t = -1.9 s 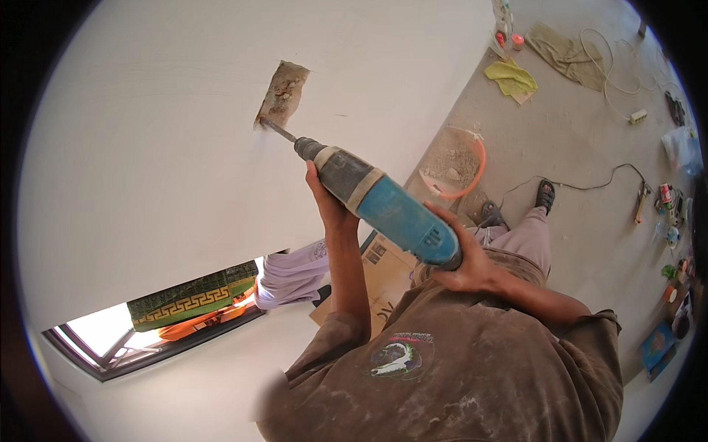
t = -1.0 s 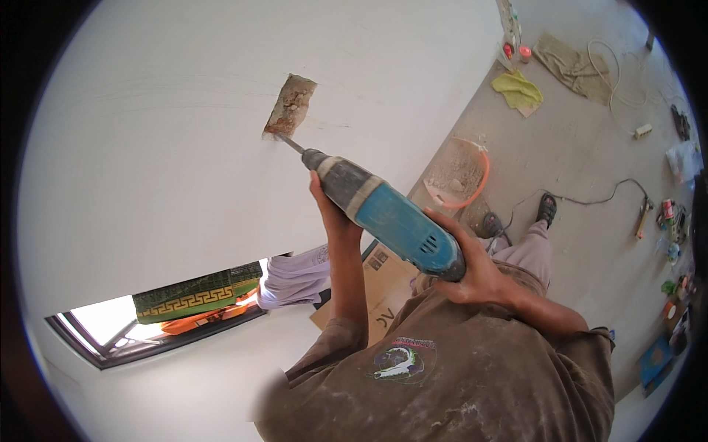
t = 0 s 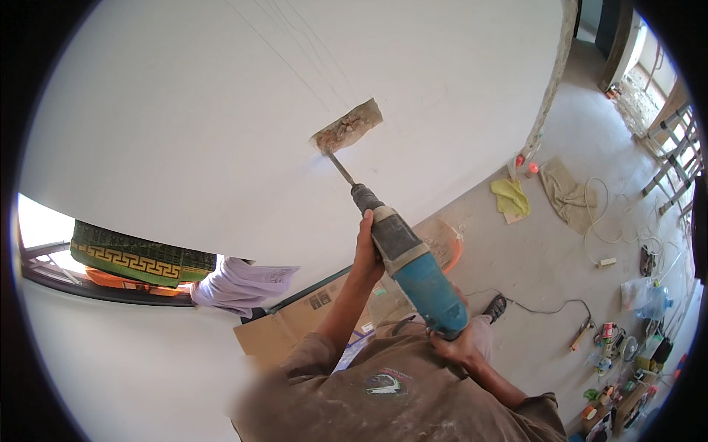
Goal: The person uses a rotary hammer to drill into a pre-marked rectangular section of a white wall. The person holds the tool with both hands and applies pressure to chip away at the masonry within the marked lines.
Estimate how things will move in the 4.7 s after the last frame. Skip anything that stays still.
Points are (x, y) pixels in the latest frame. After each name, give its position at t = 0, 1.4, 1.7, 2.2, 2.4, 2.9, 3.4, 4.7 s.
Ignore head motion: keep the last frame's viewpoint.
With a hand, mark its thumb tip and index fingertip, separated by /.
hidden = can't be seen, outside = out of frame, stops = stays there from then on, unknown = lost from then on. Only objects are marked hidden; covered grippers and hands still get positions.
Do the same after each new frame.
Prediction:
teal and black rotary hammer: (407, 257) (437, 238) (425, 212) (467, 228) (469, 227) (461, 205) (488, 224) (460, 243)
left hand: (366, 211)/(388, 215) (382, 197)/(405, 198) (374, 179)/(397, 180) (419, 185)/(437, 189) (418, 181)/(438, 186) (411, 161)/(429, 165) (445, 177)/(462, 182) (429, 187)/(437, 196)
right hand: (433, 332)/(447, 287) (481, 311)/(486, 261) (479, 283)/(479, 229) (508, 305)/(511, 255) (506, 304)/(516, 251) (503, 282)/(507, 233) (517, 305)/(528, 255) (467, 320)/(466, 315)

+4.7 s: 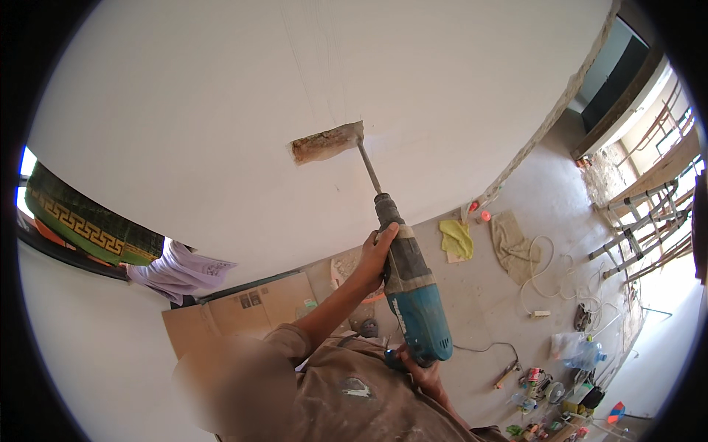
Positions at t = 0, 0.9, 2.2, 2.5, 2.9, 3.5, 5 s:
teal and black rotary hammer: (409, 282) (401, 297) (411, 275) (413, 264) (443, 249) (418, 276) (343, 290)
left hand: (392, 224)/(396, 232) (375, 235)/(396, 246) (383, 216)/(403, 228) (385, 209)/(405, 221) (407, 196)/(421, 205) (383, 223)/(406, 228) (321, 226)/(359, 233)
right hand: (403, 353)/(403, 349) (399, 380)/(433, 333) (411, 362)/(437, 316) (419, 352)/(446, 307) (459, 332)/(459, 314) (431, 361)/(458, 310) (337, 374)/(367, 330)

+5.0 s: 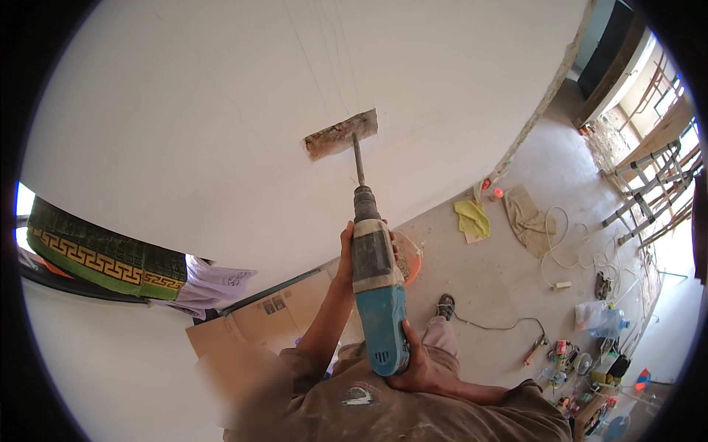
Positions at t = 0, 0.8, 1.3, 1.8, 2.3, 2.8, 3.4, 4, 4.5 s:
teal and black rotary hammer: (377, 282) (425, 274) (438, 251) (472, 218) (473, 198) (507, 178) (495, 114) (517, 139) (512, 121)
left hand: (346, 220)/(386, 223) (393, 219)/(412, 226) (403, 203)/(416, 208) (448, 181)/(430, 192) (451, 166)/(436, 177) (454, 147)/(456, 153) (423, 95)/(446, 95) (452, 117)/(473, 118) (442, 103)/(464, 101)
right hand: (380, 368)/(406, 320) (434, 356)/(458, 306) (456, 328)/(466, 284) (508, 279)/(501, 271) (515, 248)/(503, 240) (565, 245)/(551, 213) (588, 172)/(561, 129) (591, 198)/(581, 156) (590, 176)/(582, 137)

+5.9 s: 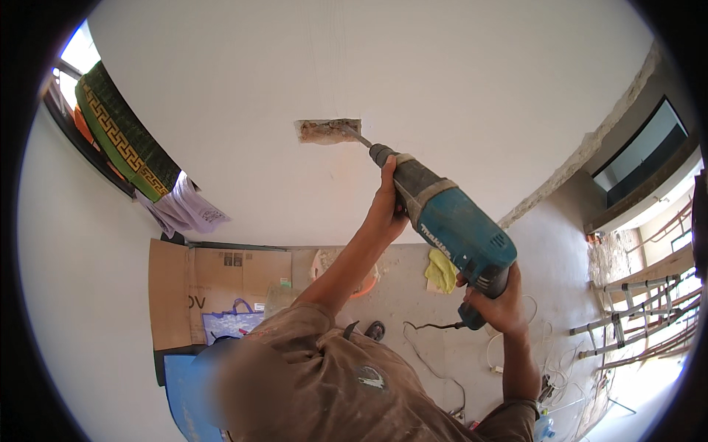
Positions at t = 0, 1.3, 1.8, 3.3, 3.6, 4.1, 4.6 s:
teal and black rotary hammer: (434, 202) (367, 250) (376, 260) (347, 260) (356, 260) (365, 262) (357, 251)
left hand: (388, 157)/(413, 166) (348, 196)/(365, 209) (371, 205)/(381, 219) (350, 205)/(360, 219) (358, 207)/(363, 217) (364, 208)/(364, 215) (356, 195)/(365, 209)
right hand: (472, 289)/(483, 245) (366, 332)/(389, 298) (353, 335)/(383, 312) (316, 320)/(336, 307) (332, 320)/(340, 311) (348, 322)/(354, 312) (336, 315)/(362, 295)

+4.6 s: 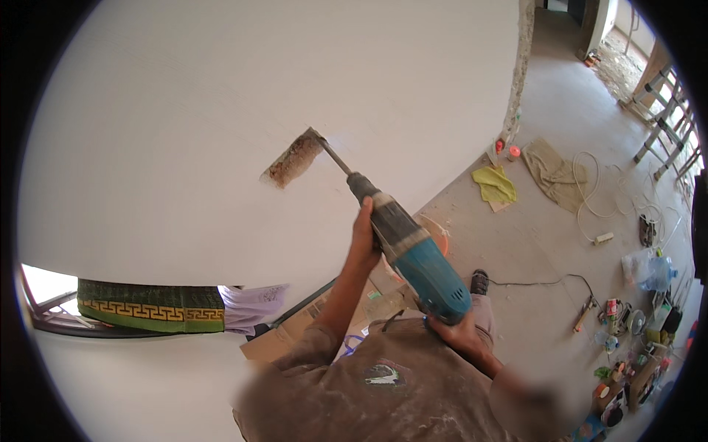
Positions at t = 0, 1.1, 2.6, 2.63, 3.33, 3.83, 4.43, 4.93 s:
teal and black rotary hammer: (408, 245) (351, 282) (378, 283) (379, 283) (370, 278) (366, 270) (360, 265) (376, 297)
left hand: (366, 197)/(386, 201) (314, 236)/(344, 237) (345, 230)/(366, 233) (346, 229)/(366, 233) (339, 224)/(358, 227) (325, 210)/(355, 217) (318, 206)/(353, 212) (332, 240)/(361, 243)
right hand: (431, 317)/(442, 280) (381, 357)/(397, 316) (393, 350)/(410, 308) (393, 349)/(410, 307) (380, 341)/(396, 301) (379, 342)/(403, 299) (375, 341)/(399, 296) (388, 361)/(410, 321)

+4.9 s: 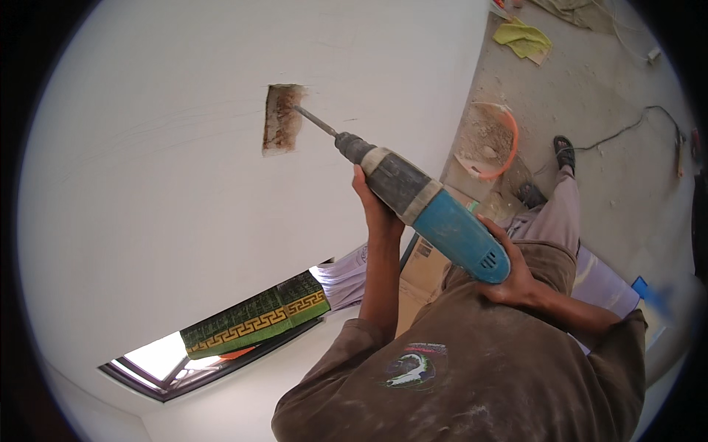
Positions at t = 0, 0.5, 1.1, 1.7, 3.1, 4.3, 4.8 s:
teal and black rotary hammer: (423, 202) (404, 199) (386, 230) (393, 163) (381, 178) (347, 192) (378, 200)
left hand: (344, 167)/(380, 154) (336, 163)/(376, 149) (325, 190)/(360, 163) (326, 139)/(362, 125) (321, 159)/(351, 144) (284, 173)/(328, 153) (305, 183)/(345, 163)
right hand: (471, 275)/(475, 213) (458, 279)/(463, 216) (430, 300)/(421, 249) (464, 256)/(450, 171) (452, 255)/(440, 186) (443, 274)/(417, 190) (463, 270)/(443, 198)

